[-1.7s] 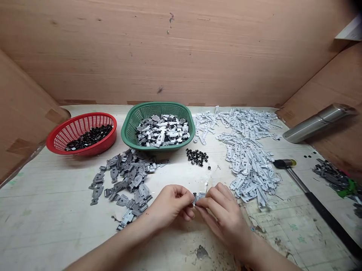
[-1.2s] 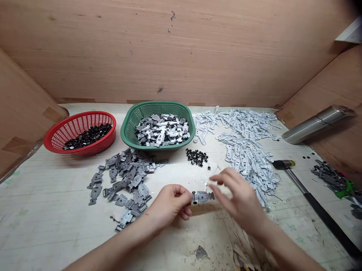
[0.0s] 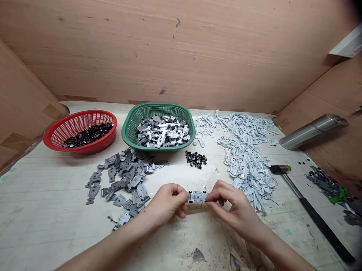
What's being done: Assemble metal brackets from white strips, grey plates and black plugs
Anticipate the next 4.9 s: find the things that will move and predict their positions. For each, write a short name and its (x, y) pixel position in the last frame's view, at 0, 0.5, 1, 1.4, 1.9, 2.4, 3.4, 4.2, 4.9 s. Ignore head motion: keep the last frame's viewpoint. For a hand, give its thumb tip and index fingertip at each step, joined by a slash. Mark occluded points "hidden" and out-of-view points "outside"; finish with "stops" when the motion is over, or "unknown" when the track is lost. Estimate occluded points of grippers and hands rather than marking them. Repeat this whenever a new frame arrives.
white strip: hidden (237, 195) (214, 189) (213, 187) (218, 181) (213, 186) (199, 195) (194, 196) hidden
left hand: (191, 193)/(187, 202) (193, 191)/(184, 200) (191, 187)/(183, 197) (190, 187)/(183, 197) (190, 188)/(183, 197) (190, 189)/(184, 198) (193, 190)/(186, 198) (200, 193)/(195, 199) (187, 204)/(196, 200)
right hand: (211, 202)/(208, 206) (238, 192)/(232, 189) (220, 182)/(212, 178) (225, 187)/(217, 187) (227, 183)/(226, 186) (227, 194)/(218, 187) (208, 194)/(208, 196) (205, 198)/(208, 207) (209, 163)/(209, 166)

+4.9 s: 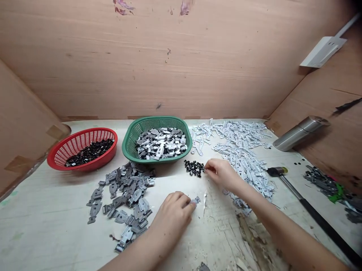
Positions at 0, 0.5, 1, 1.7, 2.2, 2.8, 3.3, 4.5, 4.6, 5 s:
grey plate: (193, 202) (188, 228) (201, 214) (203, 202) (204, 203) (201, 201) (201, 204) stops
white strip: hidden hidden hidden hidden hidden hidden hidden (230, 187) (231, 189) (215, 197)
black plug pair on a pin: (204, 169) (206, 169) (217, 190) (197, 206) (196, 209) (194, 205) (195, 207) stops
black plug pair on a pin: hidden hidden hidden hidden hidden (202, 174) (213, 179) (210, 205) stops
left hand: (189, 215)/(198, 209) (186, 215)/(193, 209) (194, 216)/(196, 219) (199, 210)/(195, 216) (197, 206)/(194, 215) (195, 204)/(190, 212) (194, 206)/(191, 215) stops
right hand: (208, 170)/(208, 174) (208, 173)/(206, 174) (220, 193)/(218, 194) (205, 208)/(201, 211) (205, 212)/(199, 214) (202, 178)/(203, 177) (216, 179)/(212, 180) (238, 187)/(235, 188) (238, 191)/(235, 190) (217, 197)/(212, 196)

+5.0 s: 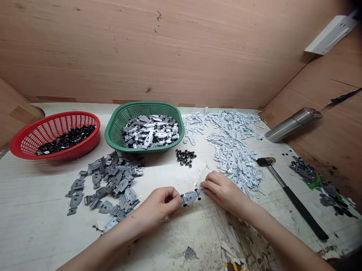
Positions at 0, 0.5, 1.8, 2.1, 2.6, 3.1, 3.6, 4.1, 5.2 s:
grey plate: (191, 196) (189, 196) (191, 197) (186, 197) (181, 197) (181, 195) (184, 206) (186, 203) (181, 198)
white strip: (205, 187) (206, 189) (192, 196) (187, 196) (184, 196) (185, 193) (186, 205) (190, 203) (184, 198)
black plug pair on a pin: (198, 194) (196, 193) (199, 194) (193, 195) (189, 196) (189, 192) (193, 209) (194, 204) (188, 199)
left hand: (184, 199)/(178, 207) (182, 197)/(177, 205) (185, 198)/(179, 206) (187, 196)/(183, 198) (187, 194)/(183, 200) (188, 193)/(182, 199) (195, 208)/(190, 210) (193, 202)/(187, 208) (186, 195)/(181, 205)
right hand: (207, 187)/(202, 186) (214, 186)/(208, 187) (200, 191)/(201, 192) (193, 194)/(196, 200) (190, 205)/(193, 202) (188, 198)/(192, 202) (193, 208)/(192, 208) (205, 204)/(195, 205) (196, 199)/(190, 201)

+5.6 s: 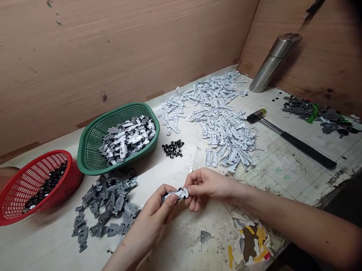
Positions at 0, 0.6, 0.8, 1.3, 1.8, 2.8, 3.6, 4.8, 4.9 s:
grey plate: (174, 196) (178, 206) (178, 206) (175, 204) (172, 204) (172, 202) (175, 201) (129, 139) (119, 138)
white strip: (177, 195) (182, 204) (182, 204) (178, 203) (175, 203) (175, 199) (177, 198) (127, 137) (117, 136)
black plug pair on a pin: (182, 193) (187, 206) (188, 206) (184, 204) (184, 203) (182, 197) (185, 196) hidden hidden
left hand: (178, 191)/(180, 201) (185, 199)/(187, 207) (185, 199)/(187, 207) (184, 198)/(183, 205) unknown
right hand: (183, 191)/(185, 193) (181, 197)/(186, 199) (180, 197)/(187, 200) (182, 205)/(184, 199) (184, 202)/(185, 199) (181, 209)/(189, 204) (186, 197)/(195, 207) (146, 148)/(146, 152) (136, 139)/(138, 142)

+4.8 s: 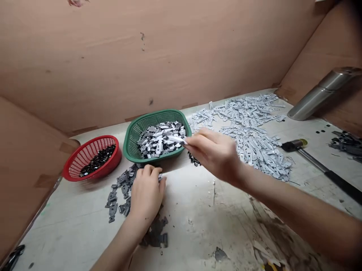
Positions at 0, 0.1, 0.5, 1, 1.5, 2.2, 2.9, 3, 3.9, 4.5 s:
grey plate: (178, 140) (167, 137) hidden hidden hidden hidden hidden hidden hidden hidden
white strip: (176, 139) (165, 136) hidden hidden hidden hidden hidden hidden hidden hidden
grey plate: hidden hidden (190, 184) (209, 193) (204, 197) (204, 200) (202, 191) (201, 189) (201, 195) (203, 196)
black plug pair on a pin: hidden hidden (206, 164) (215, 169) (210, 188) (200, 202) (196, 194) (194, 193) (194, 198) (196, 198)
black plug pair on a pin: hidden hidden hidden hidden hidden hidden hidden hidden (212, 168) (218, 176)
left hand: (165, 178)/(165, 173) (159, 182)/(159, 178) (186, 201)/(192, 187) (211, 216)/(220, 213) (203, 205)/(201, 200) (200, 198)/(192, 193) (197, 193)/(193, 202) (195, 193)/(191, 201) (194, 197)/(191, 202) (195, 200)/(192, 204)
right hand: (190, 151)/(187, 154) (179, 141)/(179, 144) (208, 167)/(207, 168) (220, 170)/(215, 171) (217, 191)/(213, 193) (210, 201)/(205, 206) (204, 176)/(205, 179) (205, 166)/(204, 167) (215, 169)/(213, 170) (219, 178)/(219, 180)

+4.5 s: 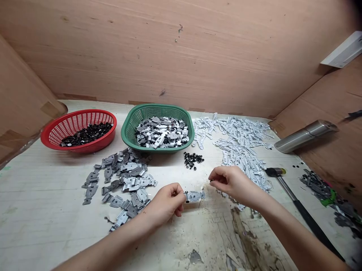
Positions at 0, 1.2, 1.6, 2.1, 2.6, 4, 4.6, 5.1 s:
grey plate: (195, 196) (195, 195) (194, 195) (194, 193) (195, 196) (189, 199) (189, 198) (187, 200)
white strip: hidden (229, 191) (209, 186) (205, 182) (198, 193) (192, 199) stops
black plug pair on a pin: (212, 181) (201, 194) (201, 194) (201, 192) (203, 195) (200, 202) stops
left hand: (186, 198)/(182, 201) (188, 195)/(181, 199) (188, 196)/(181, 199) (186, 193)/(181, 197) (188, 196)/(182, 200) (198, 200)/(197, 204) (200, 198)/(198, 202) (199, 198)/(194, 203)
right hand: (213, 182)/(212, 184) (231, 193)/(226, 188) (218, 188)/(211, 186) (216, 185)/(212, 188) (206, 189)/(213, 199) (198, 195)/(198, 200) (201, 194)/(199, 199) (199, 202)/(204, 206)

